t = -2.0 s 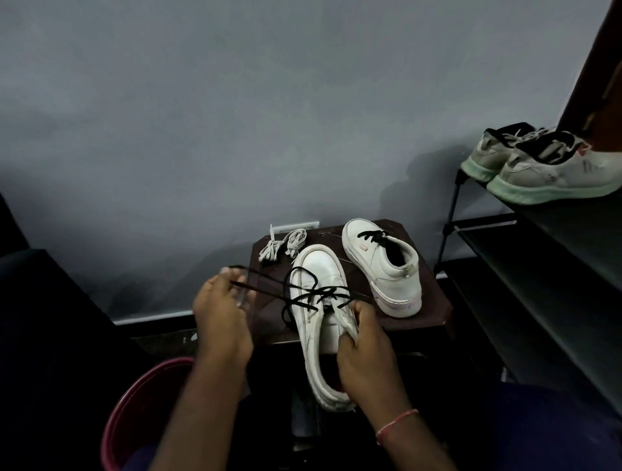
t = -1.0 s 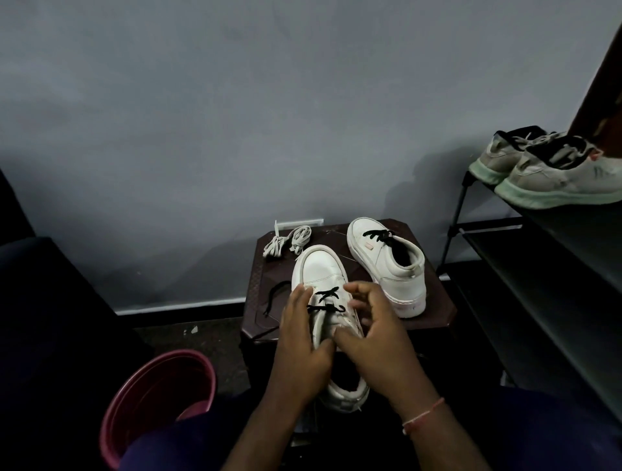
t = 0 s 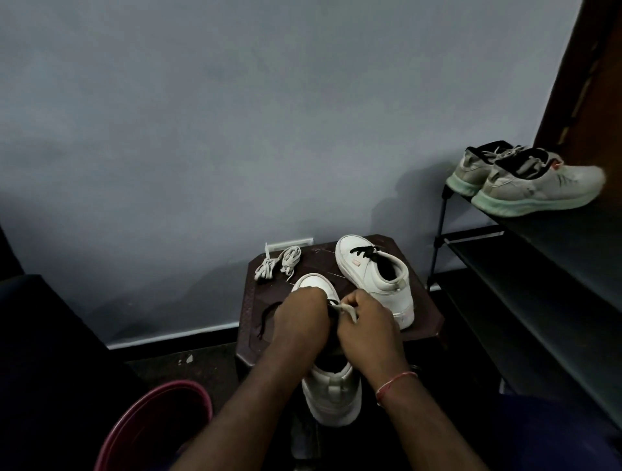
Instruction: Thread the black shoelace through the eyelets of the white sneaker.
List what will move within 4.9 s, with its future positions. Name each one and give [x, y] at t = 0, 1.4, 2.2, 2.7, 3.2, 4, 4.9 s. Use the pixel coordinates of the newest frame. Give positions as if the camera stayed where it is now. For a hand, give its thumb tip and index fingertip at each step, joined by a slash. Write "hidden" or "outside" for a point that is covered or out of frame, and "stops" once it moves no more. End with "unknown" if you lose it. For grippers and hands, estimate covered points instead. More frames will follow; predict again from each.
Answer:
black shoelace: [330, 308] [332, 312] [306, 310] [329, 308] [313, 306] [316, 312] [305, 314]
left hand: [327, 304]/[321, 305] [336, 326]/[336, 314] [283, 304]/[255, 307] [324, 306]/[324, 306] [288, 292]/[293, 291] [309, 319]/[309, 324] [276, 287]/[277, 295]
right hand: [343, 311]/[339, 308] [347, 318]/[345, 325] [346, 311]/[337, 294] [344, 313]/[337, 295] [344, 312]/[345, 292] [342, 315]/[340, 297] [342, 315]/[334, 307]

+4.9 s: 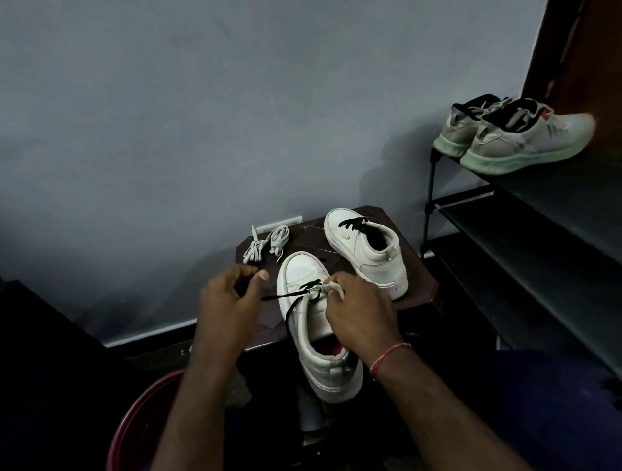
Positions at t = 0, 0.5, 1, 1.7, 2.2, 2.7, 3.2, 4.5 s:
black shoelace: [294, 293] [308, 290] [308, 285] [297, 291] [315, 274] [308, 286] [297, 278] [301, 278]
left hand: [262, 269]/[263, 277] [323, 306]/[311, 298] [286, 297]/[288, 291] [302, 309]/[292, 284] [301, 304]/[279, 275] [303, 309]/[273, 273] [295, 303]/[295, 283] [300, 304]/[304, 280]
right hand: [333, 290]/[325, 283] [325, 289]/[326, 289] [342, 279]/[334, 282] [305, 296]/[297, 291] [365, 239]/[361, 243] [279, 215]/[264, 212] [306, 295]/[303, 291] [309, 284]/[299, 278]

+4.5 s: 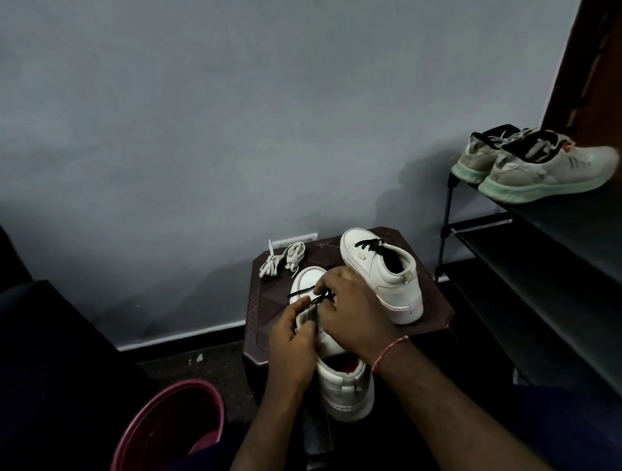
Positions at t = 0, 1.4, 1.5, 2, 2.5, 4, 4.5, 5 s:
black shoelace: [317, 296] [329, 294] [324, 299] [340, 292] [329, 301] [326, 299] [319, 300] [316, 302]
right hand: [325, 302]/[315, 296] [370, 254]/[365, 244] [334, 264]/[336, 257] [399, 238]/[399, 230] [364, 299]/[355, 284] [354, 276]/[350, 276] [330, 310]/[325, 312] [321, 314]/[314, 314]

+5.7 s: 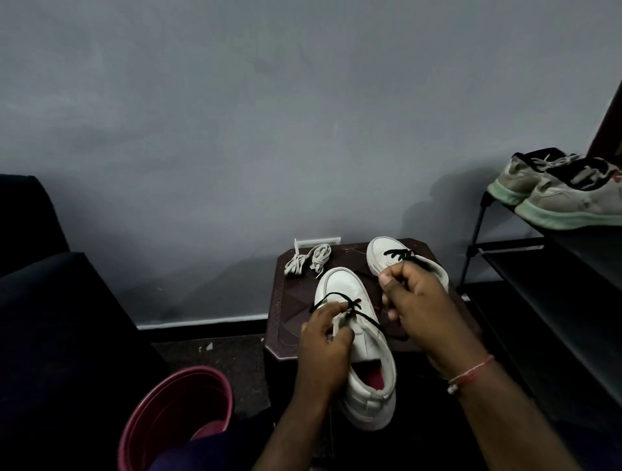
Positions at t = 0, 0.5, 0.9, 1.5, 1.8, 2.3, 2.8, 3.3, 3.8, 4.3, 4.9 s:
black shoelace: [351, 306] [348, 312] [347, 311] [353, 309] [354, 308] [355, 307] [362, 300] [363, 297] [365, 306] [363, 301] [363, 307]
left hand: [348, 329]/[352, 303] [346, 348]/[342, 312] [341, 352]/[342, 331] [338, 336]/[340, 314] [356, 315]/[347, 312] [340, 311]/[344, 312] [356, 306]/[367, 303] [352, 300]/[363, 299] [357, 304]/[370, 297] [351, 290]/[355, 287] [355, 300]/[363, 298]
right hand: [380, 276]/[379, 284] [375, 303]/[364, 284] [360, 354]/[364, 328] [380, 330]/[379, 325] [377, 328]/[370, 311] [381, 325]/[369, 304] [382, 328]/[368, 284] [381, 331]/[371, 286] [381, 330]/[369, 300] [382, 328]/[371, 312] [377, 330]/[365, 311]

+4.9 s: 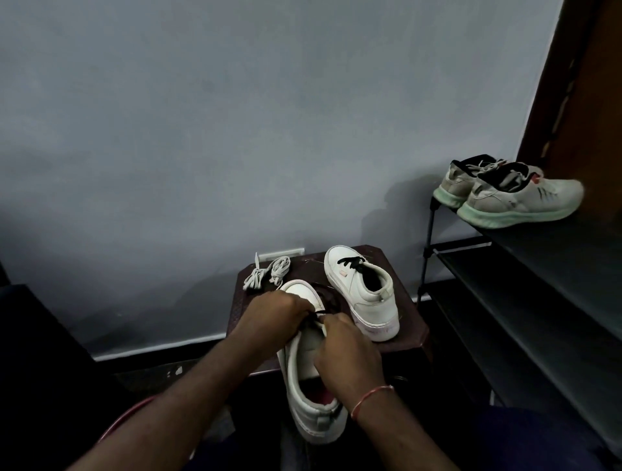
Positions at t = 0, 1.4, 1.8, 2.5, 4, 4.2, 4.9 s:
black shoelace: [315, 317] [282, 318] [296, 317] [292, 327] [302, 320] [302, 322] [308, 320]
left hand: [305, 310]/[316, 307] [208, 311]/[201, 305] [302, 336]/[296, 306] [300, 364]/[292, 339] [312, 360]/[293, 333] stops
right hand: [326, 338]/[315, 321] [317, 341]/[306, 309] [296, 336]/[309, 299] [307, 329]/[318, 334] [311, 320]/[317, 326] [327, 279]/[330, 286] [307, 329]/[316, 327]

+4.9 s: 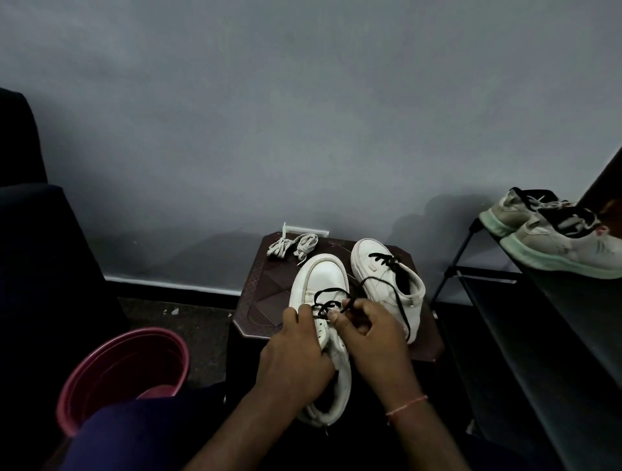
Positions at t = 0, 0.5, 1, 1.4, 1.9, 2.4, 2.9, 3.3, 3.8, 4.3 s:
black shoelace: [333, 303] [338, 302] [330, 299] [326, 298] [364, 298] [334, 293] [331, 293] [330, 290] [324, 287] [324, 286]
left hand: [326, 341]/[313, 310] [323, 344]/[312, 308] [330, 345]/[316, 305] [315, 308]/[312, 303] [353, 284]/[358, 294] [322, 300]/[314, 310] [319, 285]/[321, 283] [310, 282]/[319, 264] [313, 287]/[311, 282] [319, 280]/[301, 272]
right hand: [331, 312]/[339, 312] [394, 267]/[393, 275] [320, 346]/[342, 298] [337, 340]/[337, 303] [330, 335]/[326, 315] [336, 335]/[338, 307] [333, 334]/[337, 314] [333, 334]/[339, 317] [332, 325]/[336, 310] [331, 324]/[335, 310]

